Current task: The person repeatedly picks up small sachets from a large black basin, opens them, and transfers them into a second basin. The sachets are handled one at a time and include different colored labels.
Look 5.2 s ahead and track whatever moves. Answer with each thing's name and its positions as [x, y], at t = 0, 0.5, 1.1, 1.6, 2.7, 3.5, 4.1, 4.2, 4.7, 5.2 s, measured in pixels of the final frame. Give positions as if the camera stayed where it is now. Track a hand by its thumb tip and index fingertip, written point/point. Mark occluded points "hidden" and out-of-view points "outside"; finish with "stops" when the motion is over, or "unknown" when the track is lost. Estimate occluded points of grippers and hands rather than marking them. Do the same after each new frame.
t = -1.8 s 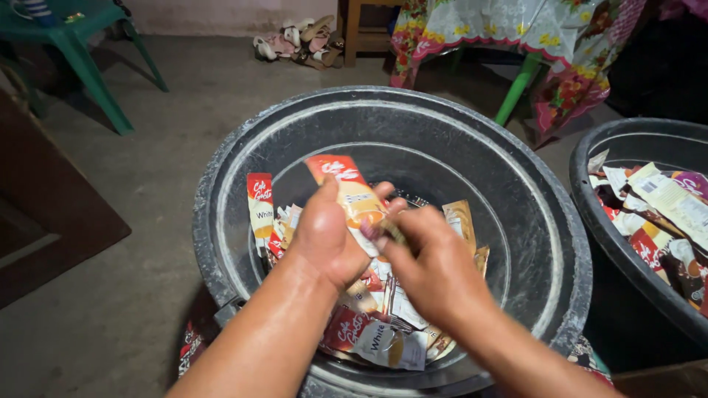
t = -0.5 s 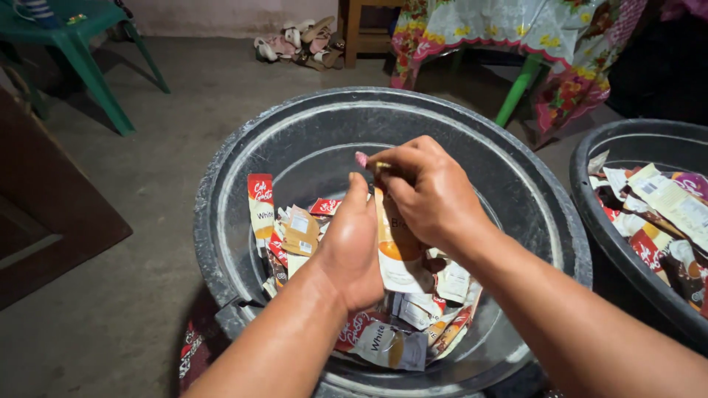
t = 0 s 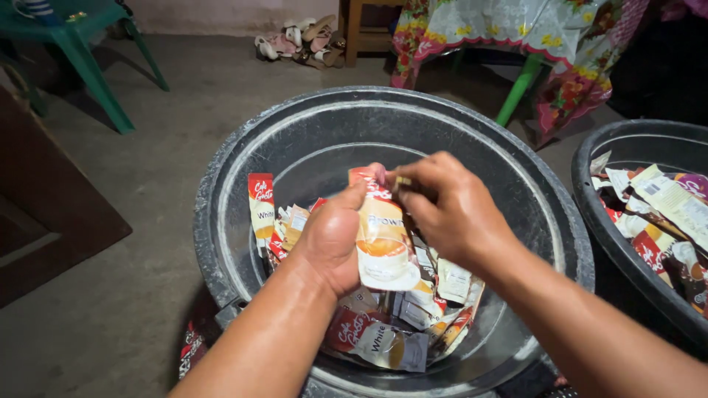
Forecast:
red and cream Cafe Gusto Brown sachet: [383, 230] [385, 238] [381, 247] [388, 250] [385, 244] [360, 217] [377, 236] [389, 244] [362, 221] [359, 199]
small pink and olive wiping rag: [392, 179] [387, 177] [374, 194] [379, 185] [380, 189] [361, 235] [385, 188] [388, 177] [391, 211] [390, 208]
left hand: [366, 169]/[392, 171] [369, 179]/[404, 189] [347, 172]/[407, 183] [349, 178]/[415, 191] [351, 175]/[413, 187] [348, 177]/[375, 189] [363, 175]/[390, 183] [374, 182]/[410, 190] [347, 178]/[380, 182] [358, 173]/[390, 179]
right hand: [400, 194]/[393, 179] [398, 191]/[391, 177] [382, 207]/[382, 198] [386, 198]/[383, 187] [391, 201]/[385, 189] [378, 252]/[371, 239] [391, 202]/[389, 192] [394, 187]/[390, 177] [385, 221]/[381, 211] [385, 223]/[393, 217]

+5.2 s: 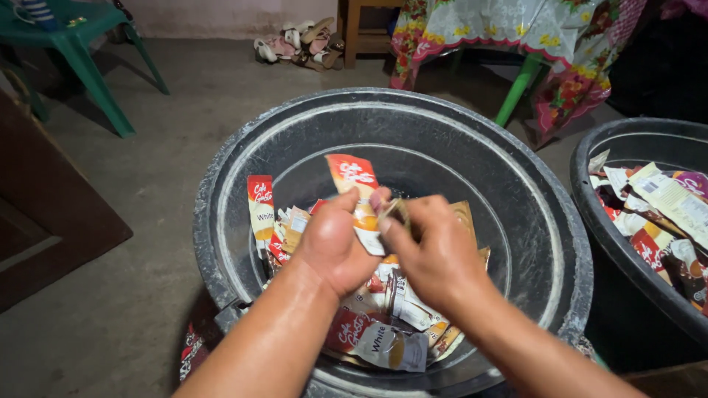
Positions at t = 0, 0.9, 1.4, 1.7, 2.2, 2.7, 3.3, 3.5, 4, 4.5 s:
red and cream Cafe Gusto Brown sachet: [360, 201] [350, 194] [374, 215] [390, 227] [393, 230] [393, 243] [365, 224] [352, 218] [365, 226] [421, 267]
small pink and olive wiping rag: [391, 210] [366, 228] [386, 199] [407, 180] [416, 177] [398, 175] [361, 222] [358, 244] [386, 315] [386, 315]
left hand: [359, 175]/[390, 181] [337, 183]/[378, 186] [366, 182]/[404, 187] [373, 190]/[416, 193] [385, 205]/[418, 207] [401, 213]/[427, 216] [321, 175]/[395, 191] [336, 181]/[374, 186] [350, 189]/[391, 202] [432, 215]/[469, 229]
right hand: [385, 226]/[393, 219] [379, 239]/[373, 229] [393, 219]/[392, 207] [410, 193]/[405, 183] [418, 188]/[411, 183] [405, 188]/[400, 184] [372, 233]/[362, 223] [370, 257]/[361, 249] [401, 269]/[402, 262] [468, 217]/[461, 232]

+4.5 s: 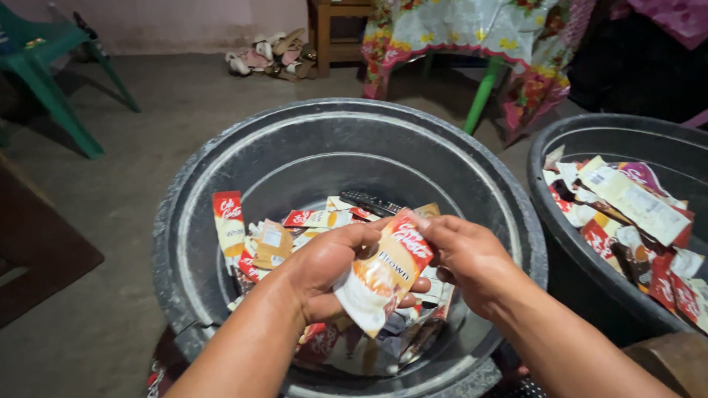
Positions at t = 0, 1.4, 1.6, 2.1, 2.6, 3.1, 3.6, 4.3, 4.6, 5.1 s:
red and cream Cafe Gusto Brown sachet: [386, 271] [670, 244] [640, 260] stops
purple and dark brown Cafe Gusto Clasico sachet: hidden [393, 262] [393, 262] [393, 262] [393, 262] [393, 262] [383, 254] [293, 239] [298, 229] [313, 202]
small pink and olive wiping rag: [356, 321] [356, 321] [356, 321] [356, 321] [356, 321] [356, 321] [356, 321] [339, 305] [350, 285] [306, 232]
left hand: [384, 220]/[421, 232] [628, 205]/[623, 188] [624, 197]/[607, 181] [484, 189]/[494, 187] [348, 223]/[361, 217] [331, 247]/[343, 246] [331, 253]/[343, 254] [280, 226]/[306, 230] [274, 211]/[311, 216] [298, 188]/[328, 197]
right hand: [423, 220]/[418, 235] outside outside [654, 219]/[627, 214] [455, 212]/[445, 215] [389, 259]/[394, 257] [386, 269]/[387, 266] [338, 309]/[340, 283] [342, 283]/[346, 271] [318, 243]/[309, 220]

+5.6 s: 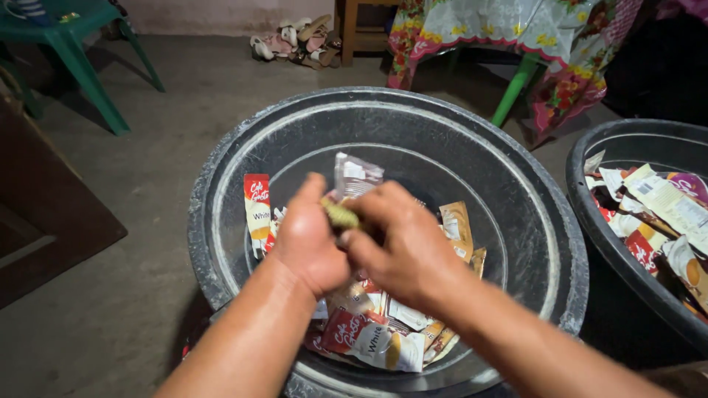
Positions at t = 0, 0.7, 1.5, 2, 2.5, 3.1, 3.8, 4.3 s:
purple and dark brown Cafe Gusto Clasico sachet: [354, 190] [381, 212] [378, 209] [357, 203] [359, 193] [369, 196] [369, 234] [383, 243]
small pink and olive wiping rag: [341, 216] [390, 139] [402, 150] [363, 249] [355, 225] [408, 192] [367, 198] [384, 175]
left hand: [321, 175]/[371, 188] [362, 176]/[403, 187] [357, 178]/[403, 186] [342, 184]/[382, 198] [344, 182]/[379, 190] [349, 190]/[339, 174] [348, 181]/[393, 188] [368, 188]/[415, 201]
right hand: [357, 235]/[352, 212] [392, 155]/[385, 139] [408, 166]/[404, 151] [378, 248]/[360, 245] [369, 239]/[360, 223] [380, 201]/[382, 199] [376, 194]/[371, 173] [395, 191]/[386, 178]

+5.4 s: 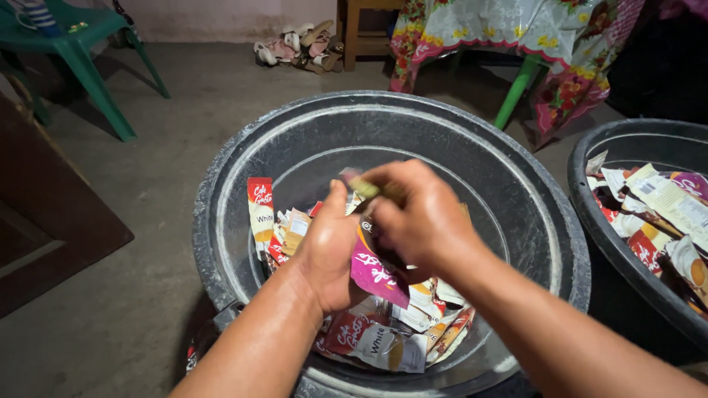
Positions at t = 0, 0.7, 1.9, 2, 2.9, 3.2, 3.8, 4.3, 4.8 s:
purple and dark brown Cafe Gusto Clasico sachet: [376, 252] [369, 245] [368, 251] [371, 250] [364, 237] [346, 222] [373, 237] [376, 254] [373, 248]
small pink and olive wiping rag: [362, 186] [374, 213] [370, 180] [371, 179] [364, 201] [356, 238] [375, 187] [364, 190] [368, 190]
left hand: [341, 170]/[423, 207] [356, 197]/[393, 209] [332, 181]/[403, 196] [336, 179]/[407, 194] [330, 177]/[391, 193] [325, 182]/[371, 188] [354, 186]/[394, 192] [366, 192]/[410, 200] [363, 183]/[404, 197]
right hand: [373, 203]/[368, 186] [388, 227]/[379, 209] [379, 197]/[371, 176] [378, 196]/[374, 175] [368, 216]/[364, 197] [367, 250]/[356, 233] [382, 206]/[378, 189] [381, 199]/[371, 186] [379, 203]/[371, 189]

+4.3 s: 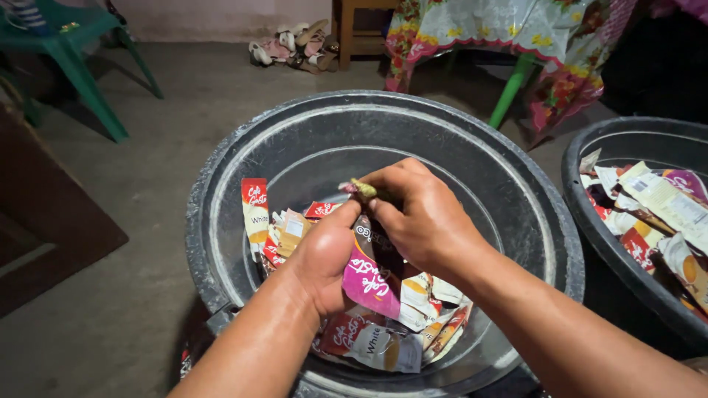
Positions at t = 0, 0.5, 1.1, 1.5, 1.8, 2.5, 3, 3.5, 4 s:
purple and dark brown Cafe Gusto Clasico sachet: [372, 254] [369, 248] [368, 242] [368, 238] [350, 219] [331, 216] [336, 215] [350, 230] [374, 251]
small pink and olive wiping rag: [360, 190] [363, 191] [372, 188] [370, 190] [342, 236] [353, 235] [336, 248] [342, 230] [372, 190]
left hand: [362, 193]/[406, 200] [358, 183]/[400, 197] [349, 193]/[392, 201] [343, 187]/[387, 195] [323, 185]/[377, 200] [305, 184]/[355, 186] [307, 184]/[363, 193] [298, 183]/[383, 207] [359, 195]/[393, 199]
right hand: [376, 200]/[366, 186] [374, 204]/[366, 189] [382, 201]/[377, 186] [378, 204]/[373, 190] [355, 256]/[346, 240] [357, 249]/[348, 231] [357, 258]/[342, 242] [356, 238]/[340, 216] [380, 201]/[369, 185]

